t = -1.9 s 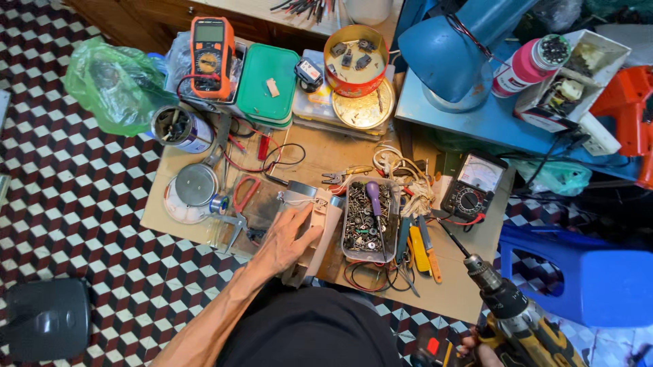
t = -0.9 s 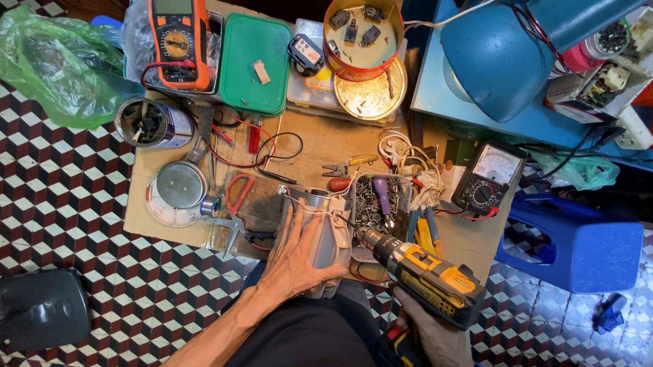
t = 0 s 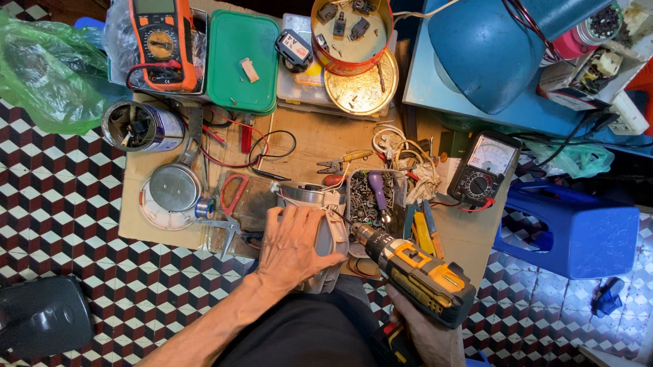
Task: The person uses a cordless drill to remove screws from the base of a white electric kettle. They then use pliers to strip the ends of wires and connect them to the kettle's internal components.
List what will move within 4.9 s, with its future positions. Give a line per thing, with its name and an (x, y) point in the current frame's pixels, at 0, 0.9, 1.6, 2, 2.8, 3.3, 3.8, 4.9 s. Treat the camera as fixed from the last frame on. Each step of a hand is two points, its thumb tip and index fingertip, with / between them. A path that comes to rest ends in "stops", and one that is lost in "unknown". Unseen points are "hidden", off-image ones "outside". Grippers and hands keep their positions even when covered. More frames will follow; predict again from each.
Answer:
yellow and black cordless drill: (425, 282) (428, 276) (418, 274) (426, 266) (434, 253) (440, 248) (436, 260) (434, 257)
left hand: (342, 261)/(323, 213) (343, 244)/(328, 229) (325, 228)/(323, 222) (320, 209)/(321, 185) (322, 214)/(326, 186) stops
right hand: (393, 288)/(397, 279) (395, 281)/(396, 273) (396, 296)/(395, 277) (394, 274)/(393, 272) (416, 275)/(401, 252) (405, 263)/(404, 272) (398, 276)/(402, 280) (396, 270)/(400, 287)

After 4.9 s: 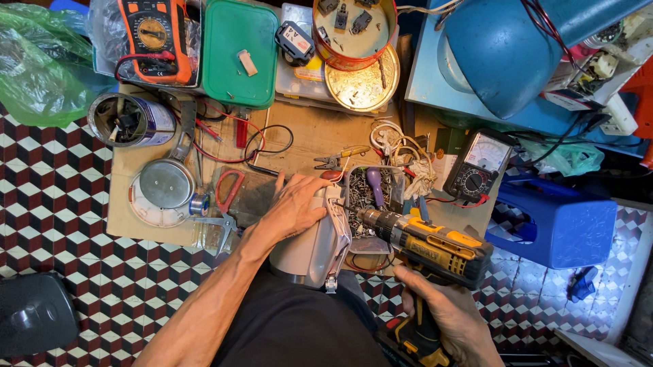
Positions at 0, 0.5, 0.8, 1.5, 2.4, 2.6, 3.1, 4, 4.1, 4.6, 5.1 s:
yellow and black cordless drill: (436, 255) (431, 254) (428, 257) (430, 256) (430, 254) (431, 254) (430, 255) (474, 300) (487, 313) (479, 288) (459, 257)
left hand: (325, 211)/(328, 185) (325, 211)/(329, 184) (325, 213)/(329, 183) (325, 212)/(330, 182) (326, 211)/(328, 183) (324, 212)/(330, 181) (324, 212)/(332, 180) (320, 208)/(331, 194) (323, 207)/(327, 201) (320, 203)/(325, 207) (343, 178)/(343, 175)
right hand: (399, 268)/(402, 284) (398, 271)/(397, 276) (393, 274)/(398, 273) (395, 276)/(398, 278) (395, 269)/(396, 276) (394, 270)/(395, 275) (393, 271)/(396, 276) (435, 298)/(432, 285) (451, 306)/(455, 295) (475, 270)/(473, 259) (429, 246)/(431, 262)

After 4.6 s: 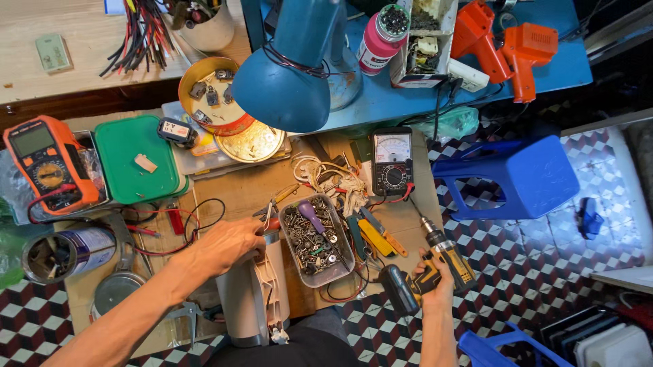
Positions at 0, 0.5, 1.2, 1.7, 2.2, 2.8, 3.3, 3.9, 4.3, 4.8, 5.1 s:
yellow and black cordless drill: (444, 267) (421, 246) stops
small screw: hidden (261, 215) (267, 166) (273, 140) (278, 130) (274, 132) (271, 136) (270, 141) (275, 146) (273, 161) (273, 182)
left hand: (251, 253)/(258, 254) (255, 222)/(258, 218) (258, 171)/(265, 165) (265, 147)/(273, 139) (268, 135)/(274, 133) (261, 134)/(270, 135) (258, 136)/(265, 141) (253, 144)/(266, 138) (264, 156)/(272, 144) (265, 170)/(271, 160) (266, 188)/(270, 184)
right hand: (435, 252)/(431, 242) (391, 247)/(404, 261) (274, 174)/(272, 166) (276, 150)/(277, 139) (285, 137)/(281, 135) (282, 139)/(279, 132) (277, 142)/(276, 137) (279, 146)/(278, 144) (280, 154)/(279, 152) (279, 163)/(278, 165) (277, 187)/(276, 185)

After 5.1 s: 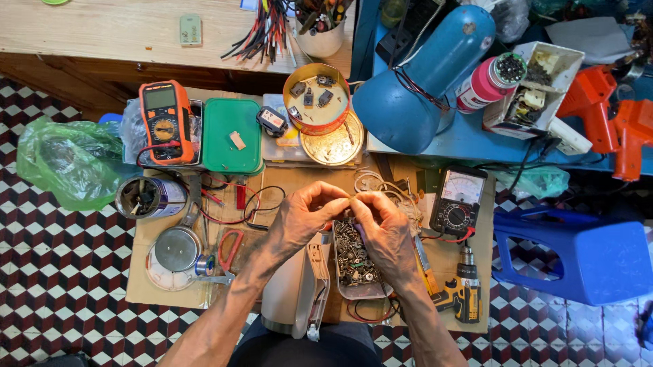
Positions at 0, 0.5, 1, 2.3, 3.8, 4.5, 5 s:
small screw: (352, 199) (354, 221) (343, 224) (248, 234) hidden hidden hidden
left hand: (344, 203)/(346, 199) (345, 229)/(348, 219) (334, 231)/(339, 221) (240, 242)/(242, 234) (233, 152)/(239, 152) (243, 162)/(245, 158) (245, 169)/(248, 165)
right hand: (357, 205)/(354, 203) (361, 225)/(351, 224) (375, 251)/(365, 247) (387, 312)/(402, 291) (320, 13)/outside outside (253, 50)/(281, 30)

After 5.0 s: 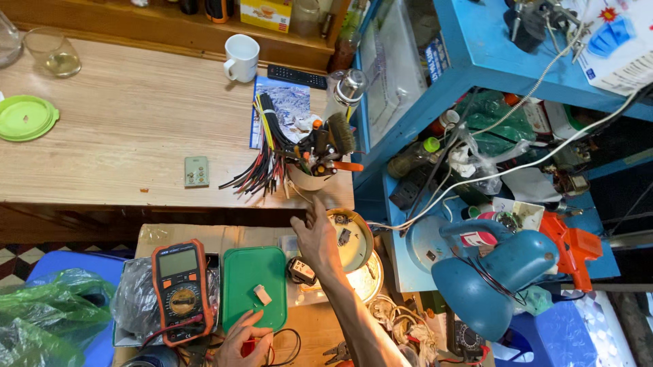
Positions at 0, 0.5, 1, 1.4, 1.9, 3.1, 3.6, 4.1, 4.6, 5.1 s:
left hand: (271, 335)/(272, 326) (252, 339)/(252, 329) outside outside outside outside outside outside outside outside
right hand: (295, 219)/(316, 196) (405, 327)/(401, 309) outside outside outside outside outside outside outside outside

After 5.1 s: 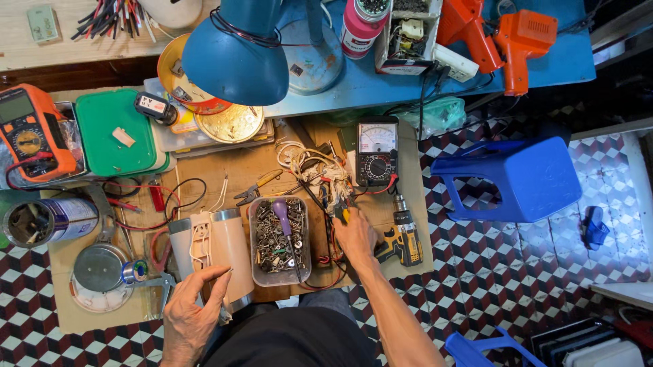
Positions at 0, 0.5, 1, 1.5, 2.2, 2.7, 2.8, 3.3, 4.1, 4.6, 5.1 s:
small screw: (231, 269) (230, 262) (230, 259) (232, 257) (238, 249) (258, 228) (258, 226) (271, 245) (272, 240) (291, 242) (297, 252)
dark green handled tool: (338, 211) (377, 220) (307, 182) stops
yellow utility knife: (347, 216) (347, 216) (352, 221) (364, 208) hidden hidden hidden (346, 229) stops
blue-handled pliers: hidden hidden hidden hidden hidden hidden hidden hidden (350, 204) (359, 220) (355, 223)
left hand: (227, 280)/(222, 270) (227, 274)/(220, 265) (228, 270)/(221, 261) (231, 268)/(223, 260) (236, 259)/(229, 253) (254, 241)/(252, 232) (254, 238)/(251, 228) (265, 255)/(265, 245) (268, 251)/(266, 243) (286, 251)/(286, 245) (293, 259)/(293, 253)
right hand: (335, 218)/(350, 210) (380, 211)/(381, 213) (351, 230)/(362, 214) (362, 213)/(378, 196) (339, 197)/(342, 184) (329, 188)/(334, 188) (334, 188)/(336, 188) (366, 193)/(364, 188) (340, 199)/(342, 199) (357, 213)/(350, 220) (353, 220)/(340, 219)

